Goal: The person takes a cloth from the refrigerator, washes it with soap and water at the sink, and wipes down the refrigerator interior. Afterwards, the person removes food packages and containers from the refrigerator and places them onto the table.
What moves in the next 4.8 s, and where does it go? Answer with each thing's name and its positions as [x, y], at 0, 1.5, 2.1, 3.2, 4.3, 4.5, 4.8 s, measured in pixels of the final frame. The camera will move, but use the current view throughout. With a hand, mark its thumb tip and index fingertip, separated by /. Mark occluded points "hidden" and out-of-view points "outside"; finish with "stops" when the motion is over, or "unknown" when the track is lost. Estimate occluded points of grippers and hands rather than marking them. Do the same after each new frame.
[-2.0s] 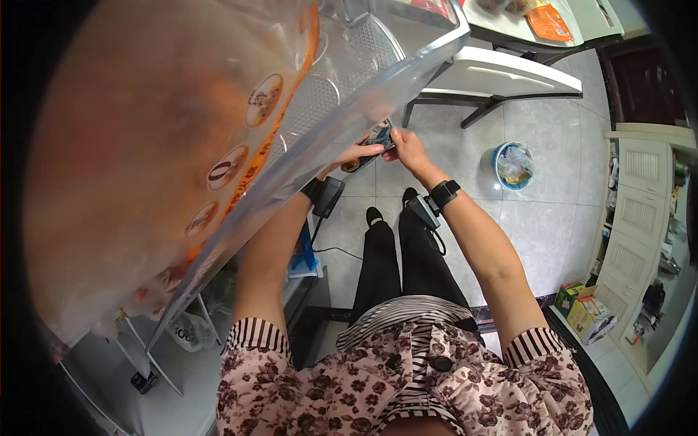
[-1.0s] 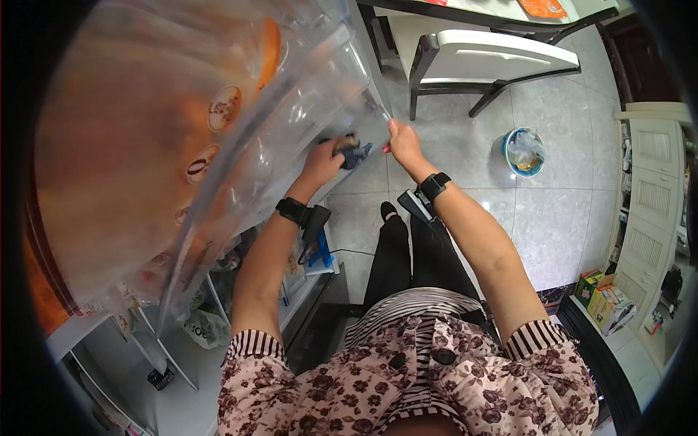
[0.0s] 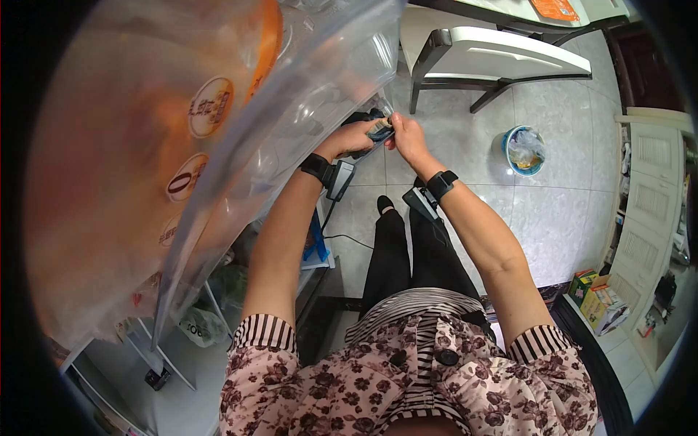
blue patterned cloth: [371, 128] [337, 149] [330, 149] [336, 147] [325, 172] [342, 154] [333, 156]
refrigerator door with clear shelves: [229, 142] [215, 135] stops
left hand: [368, 145]/[385, 121] [323, 159]/[321, 146] [326, 154]/[323, 139] [314, 146]/[317, 133] [336, 127]/[323, 142] [344, 118]/[326, 132] [328, 173]/[309, 166]

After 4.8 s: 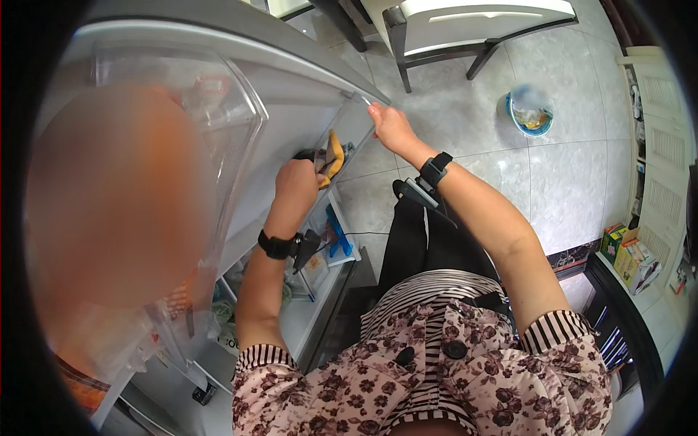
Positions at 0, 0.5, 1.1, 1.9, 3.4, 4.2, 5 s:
blue patterned cloth: [327, 159] [343, 134] [337, 143] [344, 137] [336, 142] [341, 139] [305, 183]
left hand: [325, 177]/[306, 174] [344, 125]/[344, 113] [319, 142]/[322, 123] [335, 128]/[341, 108] [321, 143]/[332, 118] [323, 143]/[337, 115] [292, 207]/[297, 186]

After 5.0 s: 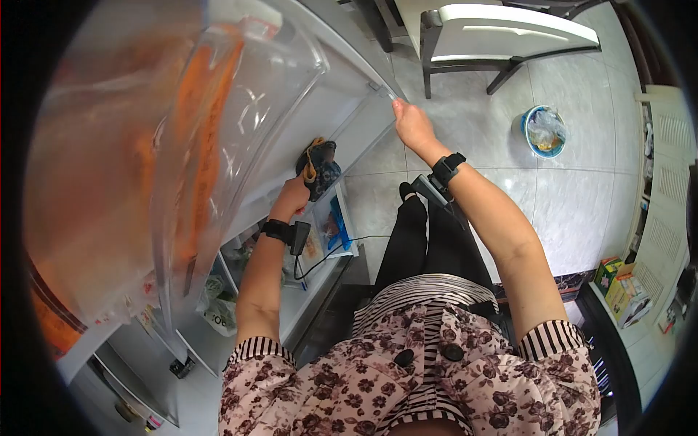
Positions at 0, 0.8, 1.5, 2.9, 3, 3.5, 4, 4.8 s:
blue patterned cloth: [318, 167] [310, 187] [360, 145] [331, 184] [330, 181] [344, 162] [333, 243] [340, 157]
refrigerator door with clear shelves: [224, 147] [232, 176] [237, 171] [228, 202] [229, 202] [227, 214] [209, 207] [209, 207]
left hand: [302, 188]/[309, 169] [301, 178]/[293, 190] [368, 150]/[353, 150] [309, 170]/[331, 157] [303, 169]/[325, 156] [306, 154]/[325, 142] [319, 249]/[333, 229] [316, 129]/[334, 127]
right hand: [394, 100]/[396, 99] [394, 105]/[396, 112] [393, 107]/[398, 118] [398, 104]/[398, 119] [398, 103]/[398, 119] [399, 103]/[400, 113] [431, 106]/[431, 113] [486, 204]/[473, 207]

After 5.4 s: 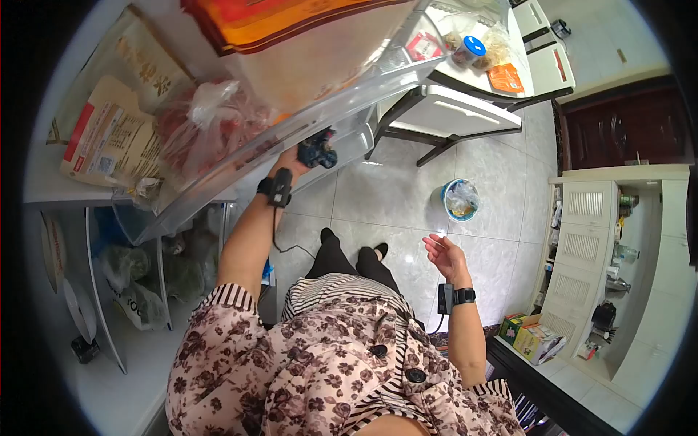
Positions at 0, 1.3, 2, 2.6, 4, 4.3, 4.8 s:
blue patterned cloth: [317, 150] [563, 332] [568, 378] [565, 406] outside outside outside
left hand: [309, 126]/[322, 121] [575, 328]/[570, 330] [574, 382]/[570, 382] [569, 409]/[567, 413] outside outside outside
right hand: [444, 234]/[431, 234] [563, 349]/[560, 340] [546, 407]/[546, 401] [556, 430]/[557, 424] outside outside outside

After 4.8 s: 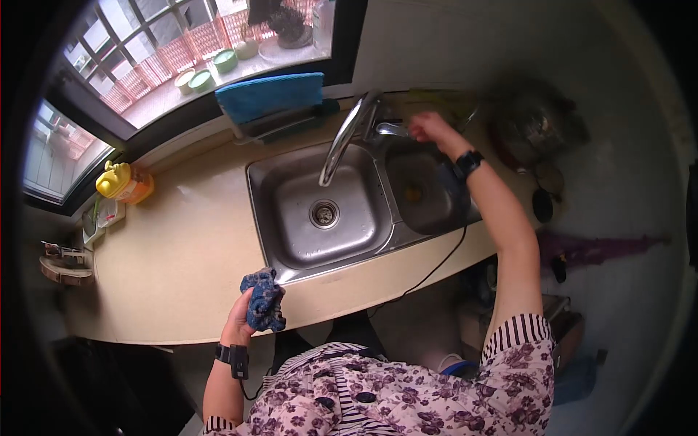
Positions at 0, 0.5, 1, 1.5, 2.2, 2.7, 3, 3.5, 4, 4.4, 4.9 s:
blue patterned cloth: [264, 300] [282, 280] [281, 280] [279, 273] [296, 259] [314, 223] stops
yellow dish soap pump bottle: [126, 183] [126, 183] [126, 183] [126, 183] [126, 183] [126, 183] [126, 183] [137, 178] [191, 207] [254, 243] [258, 244]
round metal sink stopper: hidden hidden [402, 94] [333, 211] [323, 213] hidden hidden hidden hidden hidden hidden
left hand: [255, 281]/[271, 281] [271, 266]/[287, 262] [272, 266]/[284, 261] [271, 260]/[282, 255] [285, 244]/[295, 241] [274, 220]/[266, 215] [180, 223]/[157, 207] [129, 188]/[110, 160] [184, 218]/[174, 207] [245, 256]/[232, 244] [256, 256]/[241, 244]
right hand: [410, 116]/[407, 120] [369, 105]/[364, 105] [399, 94]/[398, 97] [337, 221]/[338, 219] [329, 236]/[322, 218] [341, 211]/[341, 210] [332, 230]/[333, 228] [326, 245]/[328, 248] [294, 231]/[294, 239] [255, 221]/[270, 235] [259, 225]/[281, 235]

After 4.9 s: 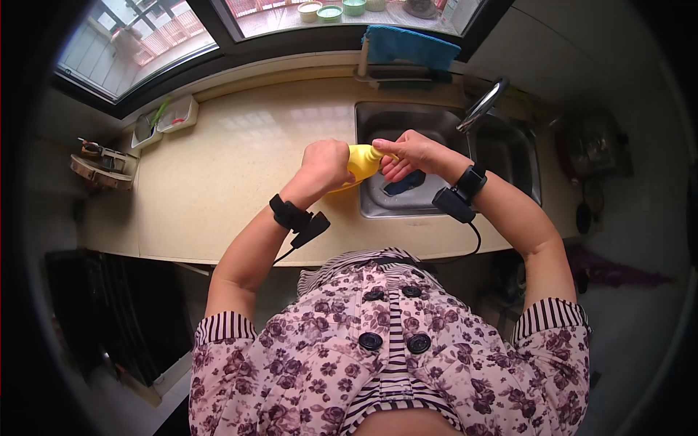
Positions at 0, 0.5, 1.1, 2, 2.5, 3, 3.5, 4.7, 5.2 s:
yellow dish soap pump bottle: [356, 166] [358, 163] [363, 164] [310, 135] [253, 88] [248, 75] stops
chrome swivel faucet: [485, 104] [485, 104] [485, 104] [485, 104] [480, 119] [482, 117] [469, 93] stops
left hand: [351, 177]/[337, 161] [351, 176]/[337, 161] [355, 175]/[343, 158] [305, 129]/[288, 121] [247, 77]/[227, 72] [346, 76]/[334, 45] [440, 102]/[438, 93] [369, 145]/[374, 151] [379, 146]/[387, 154]
right hand: [374, 139]/[385, 161] [377, 139]/[387, 161] [381, 135]/[390, 154] [468, 140]/[469, 156] [507, 125]/[500, 135] [460, 144]/[454, 164] [409, 165]/[395, 175] [387, 142]/[368, 148] [391, 140]/[373, 147]

